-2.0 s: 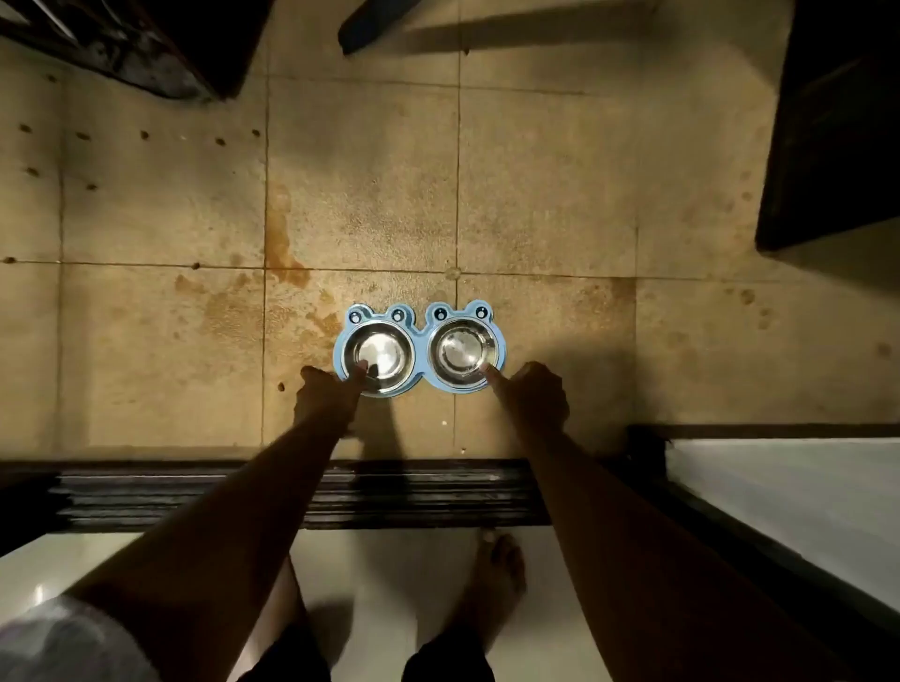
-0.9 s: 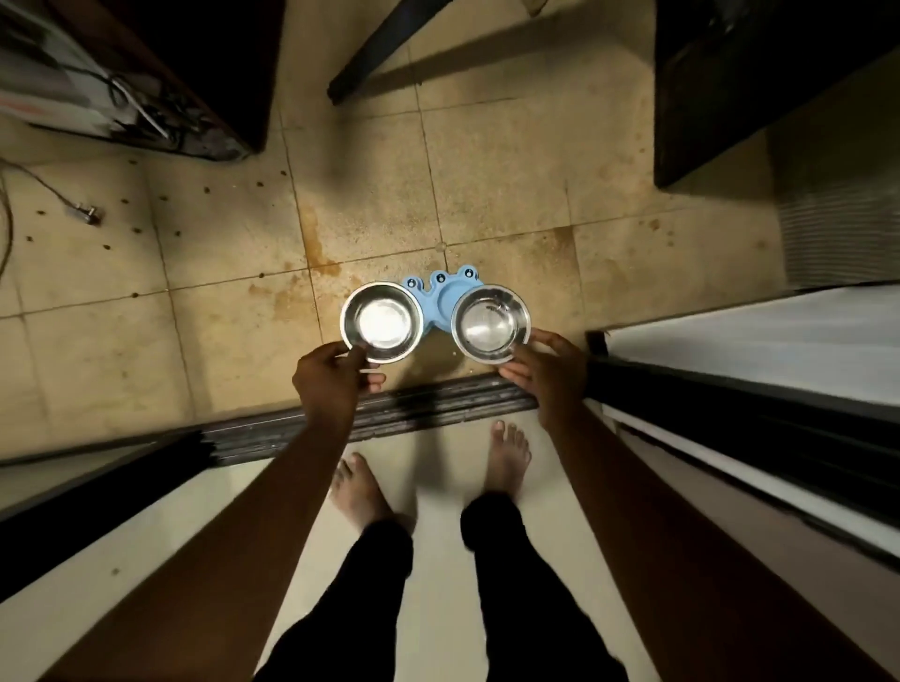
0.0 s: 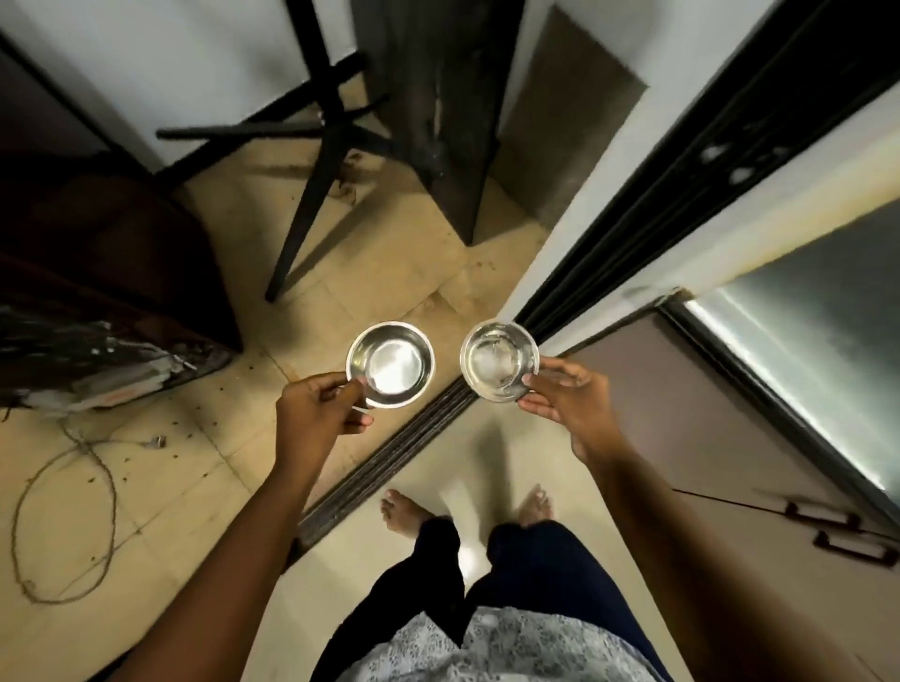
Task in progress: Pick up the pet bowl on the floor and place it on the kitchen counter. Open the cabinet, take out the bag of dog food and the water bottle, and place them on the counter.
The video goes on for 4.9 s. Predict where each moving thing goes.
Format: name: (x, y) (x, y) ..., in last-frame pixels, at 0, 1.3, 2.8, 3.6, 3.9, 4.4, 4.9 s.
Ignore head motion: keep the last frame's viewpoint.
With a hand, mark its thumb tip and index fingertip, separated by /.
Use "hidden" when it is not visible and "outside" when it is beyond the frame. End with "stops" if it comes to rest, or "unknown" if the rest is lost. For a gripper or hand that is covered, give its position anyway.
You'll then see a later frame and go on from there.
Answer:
small steel pet bowl: (391, 364) (843, 360) outside stops
small steel pet bowl: (499, 360) outside outside hidden hidden hidden hidden
left hand: (358, 384)/(358, 382) (824, 351)/(812, 360) outside unknown
right hand: (526, 382)/(532, 370) outside outside unknown

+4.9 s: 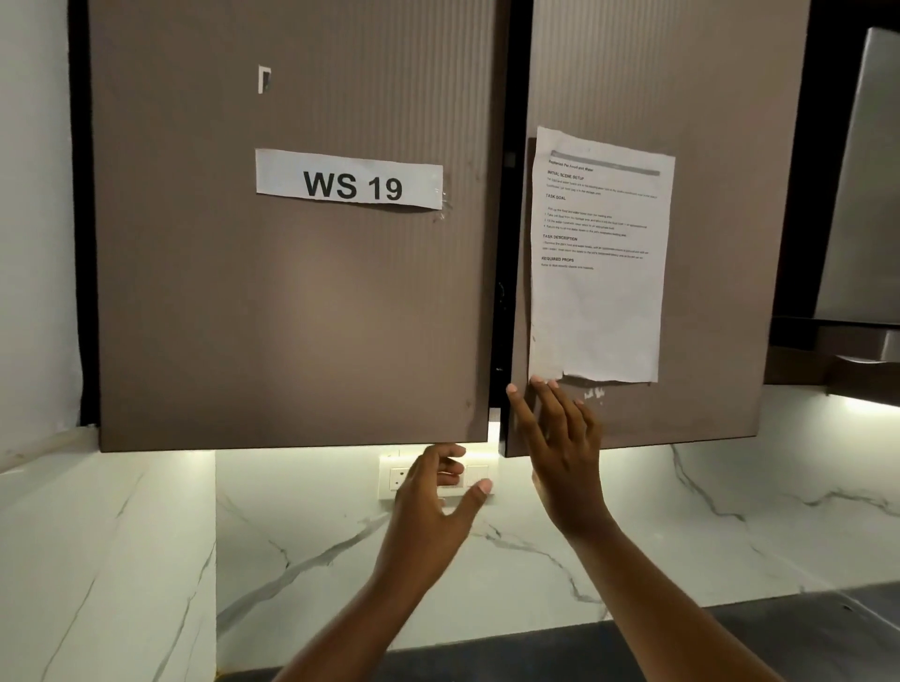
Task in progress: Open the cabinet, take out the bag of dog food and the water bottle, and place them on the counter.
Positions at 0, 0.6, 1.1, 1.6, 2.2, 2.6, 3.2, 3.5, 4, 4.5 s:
brown cabinet door with paper notice: (654, 225) (683, 225) (728, 218) (816, 188) (868, 206) (876, 213) (889, 249) stops
left hand: (495, 481)/(467, 448) (599, 462)/(585, 434) (793, 516)/(725, 473) outside outside outside outside/(848, 493) (722, 478)/(645, 433) (591, 398)/(549, 376) (555, 367)/(507, 342)
right hand: (555, 427)/(525, 387) (572, 486)/(590, 423) (718, 483)/(726, 422) outside outside outside outside (795, 462)/(798, 415) (629, 406)/(643, 386) (578, 367)/(596, 348)

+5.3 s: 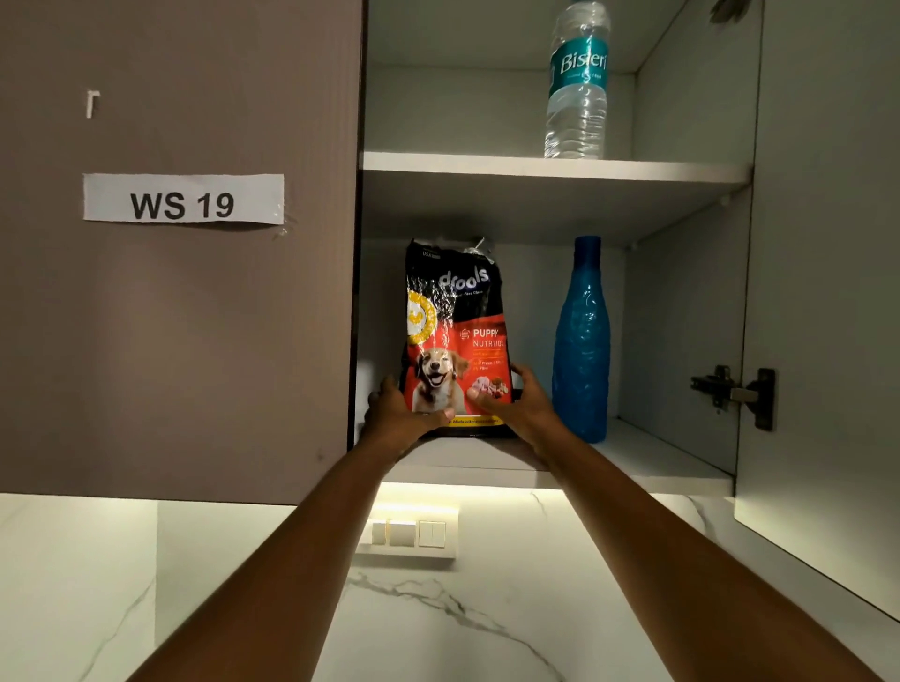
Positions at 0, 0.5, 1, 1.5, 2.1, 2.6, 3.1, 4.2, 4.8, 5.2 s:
red and black dog food bag: (457, 337) (462, 340) (422, 409) outside outside outside stops
left hand: (470, 410)/(400, 376) (468, 431)/(404, 388) (406, 586)/(387, 466) outside outside outside outside (521, 390)/(514, 382) (518, 400)/(502, 385) (525, 403)/(514, 383)
right hand: (466, 398)/(503, 368) (484, 414)/(527, 376) (462, 535)/(534, 441) outside outside outside outside (559, 371)/(615, 337) (559, 371)/(606, 343) (564, 383)/(617, 339)

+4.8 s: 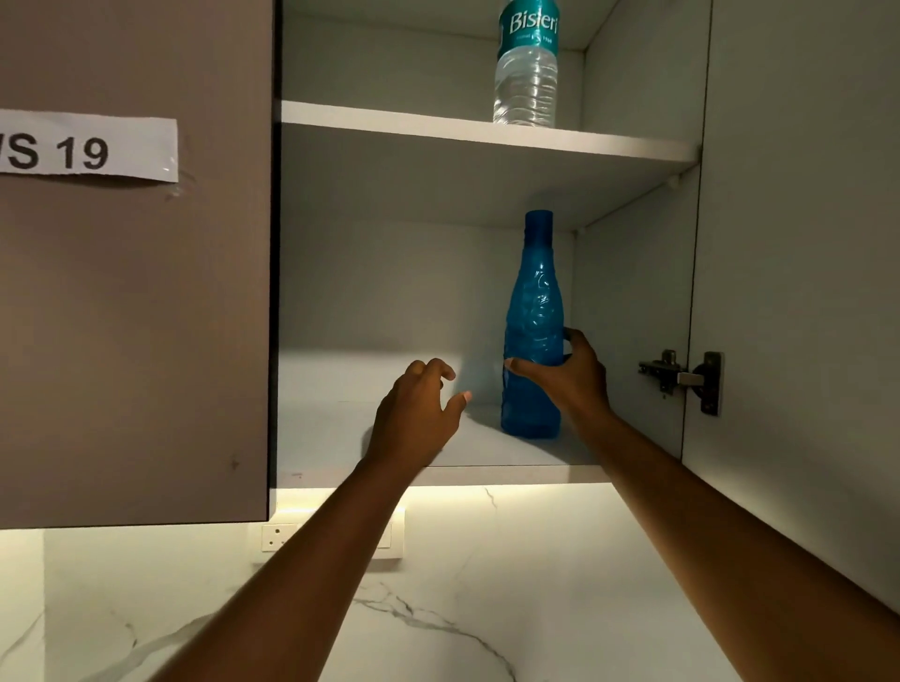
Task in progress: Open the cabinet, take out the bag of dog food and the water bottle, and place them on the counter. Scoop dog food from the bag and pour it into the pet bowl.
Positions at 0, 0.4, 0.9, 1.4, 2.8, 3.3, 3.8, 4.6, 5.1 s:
blue plastic water bottle: (533, 330) (543, 326) (573, 553) outside outside stops
left hand: (466, 390)/(449, 375) (473, 394)/(461, 372) (450, 662)/(443, 599) outside outside outside outside outside outside
right hand: (509, 359)/(556, 330) (515, 372)/(568, 325) outside/(586, 590) outside outside outside outside outside outside

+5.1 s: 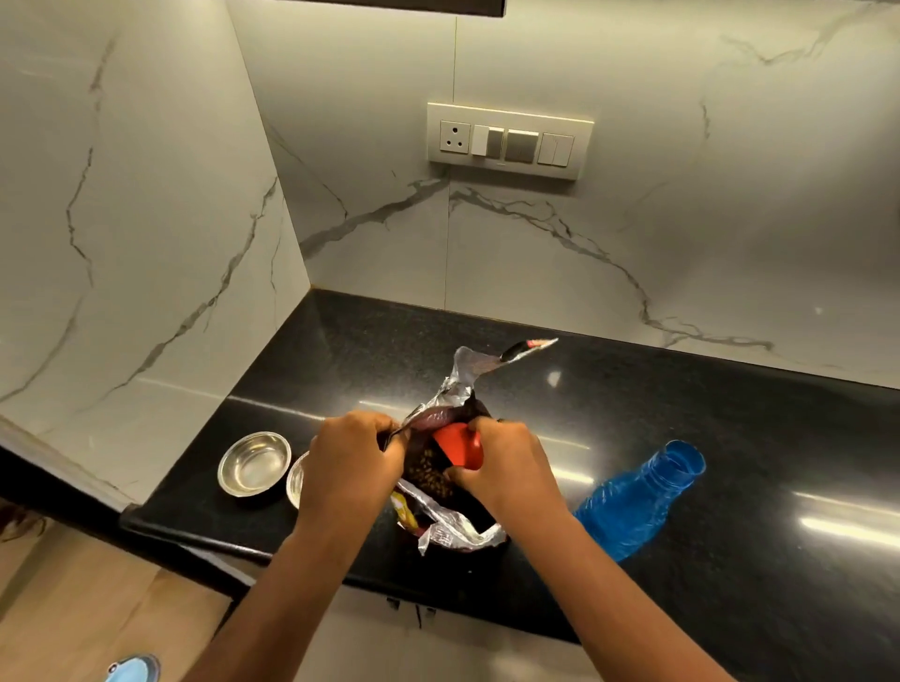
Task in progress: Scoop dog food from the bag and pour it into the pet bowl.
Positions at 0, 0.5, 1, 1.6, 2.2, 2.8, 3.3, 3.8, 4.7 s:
red plastic scoop bowl: (460, 444) (450, 467) (449, 467) (443, 467) (462, 461) (481, 426) (305, 379) (258, 418) (255, 423)
left hand: (411, 426)/(409, 437) (408, 428)/(407, 432) (409, 434)/(415, 430) (398, 440)/(409, 436) (405, 432)/(400, 396) (380, 399)/(381, 373) (232, 407)/(234, 401) (214, 476)/(206, 474) (217, 477)/(216, 473)
right hand: (449, 467)/(467, 436) (451, 457)/(475, 449) (440, 483)/(465, 437) (439, 462)/(459, 456) (470, 455)/(489, 430) (519, 426)/(514, 422) (334, 384)/(336, 384) (265, 420)/(286, 416) (231, 444)/(256, 407)

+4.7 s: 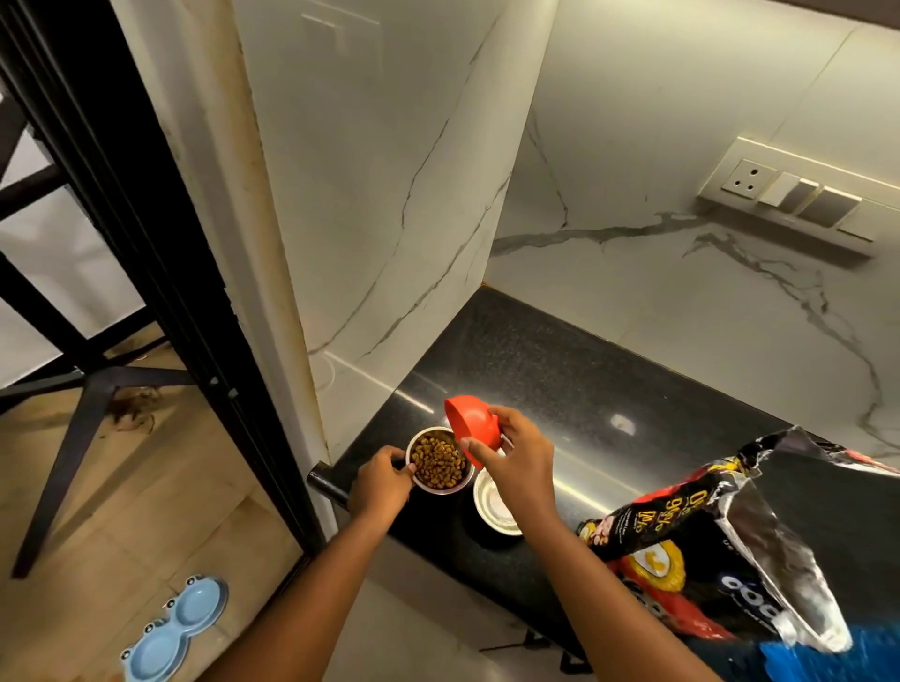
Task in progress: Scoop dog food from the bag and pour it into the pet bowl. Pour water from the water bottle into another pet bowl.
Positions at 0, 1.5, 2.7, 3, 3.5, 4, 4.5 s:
blue plastic water bottle: (837, 661) (837, 661) (837, 661) (863, 644) (780, 679) (610, 616) (584, 625)
red plastic scoop bowl: (472, 426) (725, 554) (739, 542) stops
left hand: (411, 464)/(407, 459) (823, 504)/(802, 455) outside outside/(865, 677) outside/(724, 655) (493, 542)/(491, 547) (491, 511)/(483, 517)
right hand: (460, 445)/(484, 412) (772, 543)/(778, 519) outside outside outside (610, 681)/(641, 587) (555, 636)/(585, 559)

